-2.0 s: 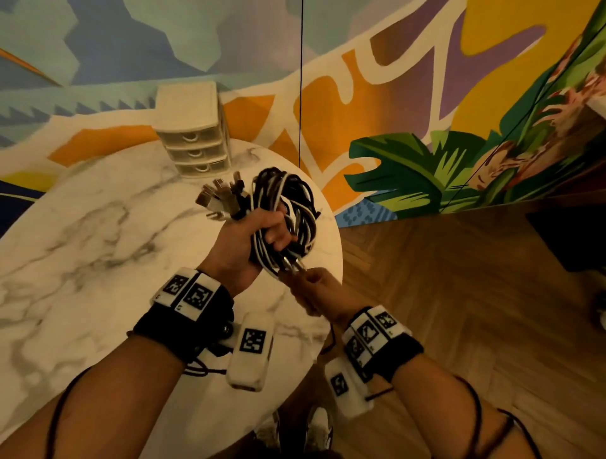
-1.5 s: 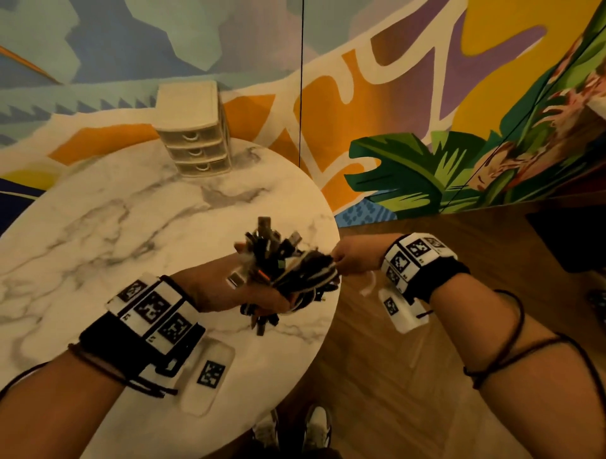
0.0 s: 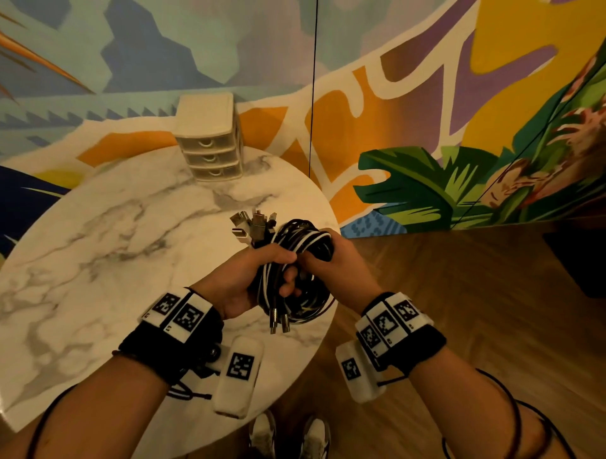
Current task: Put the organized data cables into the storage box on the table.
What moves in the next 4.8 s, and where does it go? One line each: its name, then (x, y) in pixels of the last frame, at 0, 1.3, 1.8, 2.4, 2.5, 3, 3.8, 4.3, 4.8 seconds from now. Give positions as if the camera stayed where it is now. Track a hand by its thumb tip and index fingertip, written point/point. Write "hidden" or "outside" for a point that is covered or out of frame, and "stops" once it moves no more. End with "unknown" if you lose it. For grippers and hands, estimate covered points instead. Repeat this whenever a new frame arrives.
bundle of black and white data cables: (292, 267) (196, 205) (144, 181) (183, 178) (190, 179) (211, 184) (217, 187) (207, 183) (206, 179)
translucent plastic drawer: (216, 172) (216, 172) (213, 171) (213, 192) stops
left hand: (298, 256)/(296, 269) (194, 201)/(194, 204) (143, 181)/(144, 178) (181, 178)/(184, 179) (191, 178)/(194, 182) (211, 184)/(210, 185) (220, 185)/(220, 181) (216, 184)/(214, 185) (214, 176)/(212, 173)
right hand: (297, 252)/(302, 243) (184, 195)/(205, 194) (210, 193)/(212, 169) (199, 230)/(201, 208) (202, 233)/(206, 211) (213, 200)/(228, 188) (213, 196)/(224, 176) (196, 175)/(194, 158) (193, 169)/(191, 162)

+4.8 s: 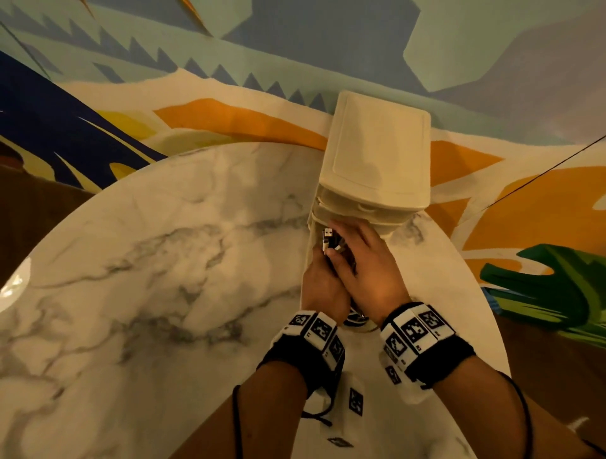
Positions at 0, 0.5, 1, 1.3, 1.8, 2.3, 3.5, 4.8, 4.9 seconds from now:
bundle of black and white data cables: (339, 257) (358, 307) (359, 315) (359, 318) (355, 331) (356, 285) (344, 276) (349, 293) (347, 289)
left hand: (351, 253)/(345, 237) (348, 253)/(326, 237) (346, 258)/(320, 236) (352, 269)/(321, 235) (354, 273)/(335, 239) (356, 271)/(331, 240) (327, 238)/(325, 233) (372, 245)/(373, 236) (356, 249)/(355, 248)
right hand: (330, 246)/(326, 221) (325, 249)/(316, 232) (323, 252)/(312, 239) (325, 249)/(314, 231) (322, 265)/(318, 231) (370, 289)/(373, 249) (305, 309)/(334, 256) (316, 314)/(339, 271) (319, 312)/(342, 269)

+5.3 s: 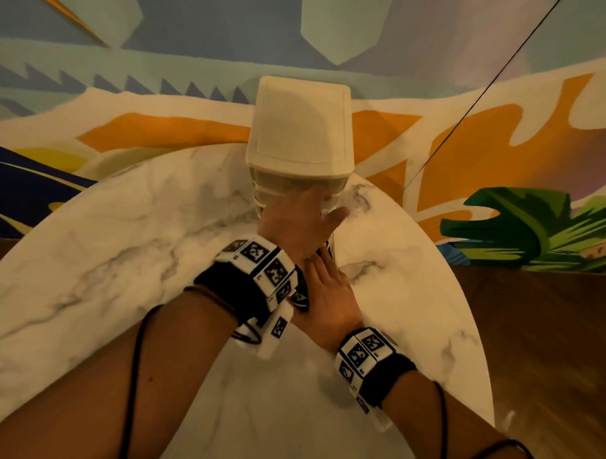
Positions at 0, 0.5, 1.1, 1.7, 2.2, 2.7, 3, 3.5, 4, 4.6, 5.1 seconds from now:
bundle of black and white data cables: (307, 274) (297, 265) (303, 266) (298, 263) (292, 254) (293, 235) (294, 229) (297, 233) (295, 237) (299, 227) (300, 224)
translucent plastic drawer: (299, 263) (299, 263) (299, 263) (299, 263) (299, 263) (294, 247) (296, 246) (297, 243) (296, 243) (298, 238) (300, 236)
left hand: (342, 205)/(333, 200) (304, 216)/(298, 235) (299, 240)/(295, 240) (288, 248)/(289, 221) (282, 245)/(276, 215) (291, 240)/(286, 214) (297, 248)/(289, 216) (294, 247)/(292, 225) (293, 279)/(286, 237) (286, 265)/(298, 233) (302, 257)/(305, 228)
right hand: (278, 296)/(295, 250) (280, 298)/(293, 257) (278, 297)/(306, 234) (266, 313)/(290, 238) (270, 325)/(280, 238) (267, 296)/(289, 219) (273, 297)/(289, 218) (273, 281)/(291, 220) (288, 279)/(293, 219) (311, 264)/(311, 247) (314, 261)/(314, 231)

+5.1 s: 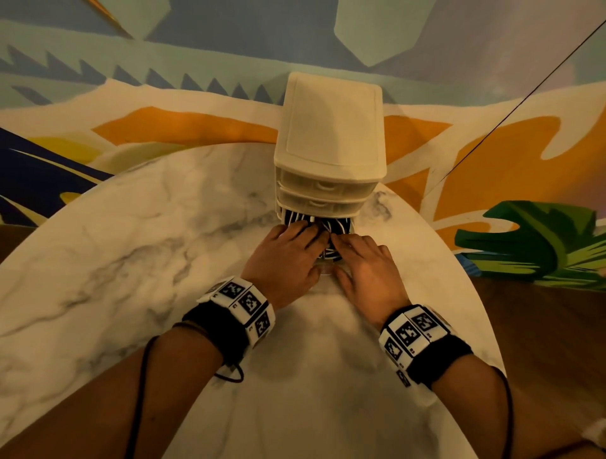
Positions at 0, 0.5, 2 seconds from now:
translucent plastic drawer: (319, 244) (316, 232) (315, 219)
left hand: (322, 267)/(324, 236) (302, 243)/(305, 236) (306, 244)/(306, 225)
right hand: (333, 270)/(333, 239) (323, 241)/(328, 223) (318, 261)/(340, 220)

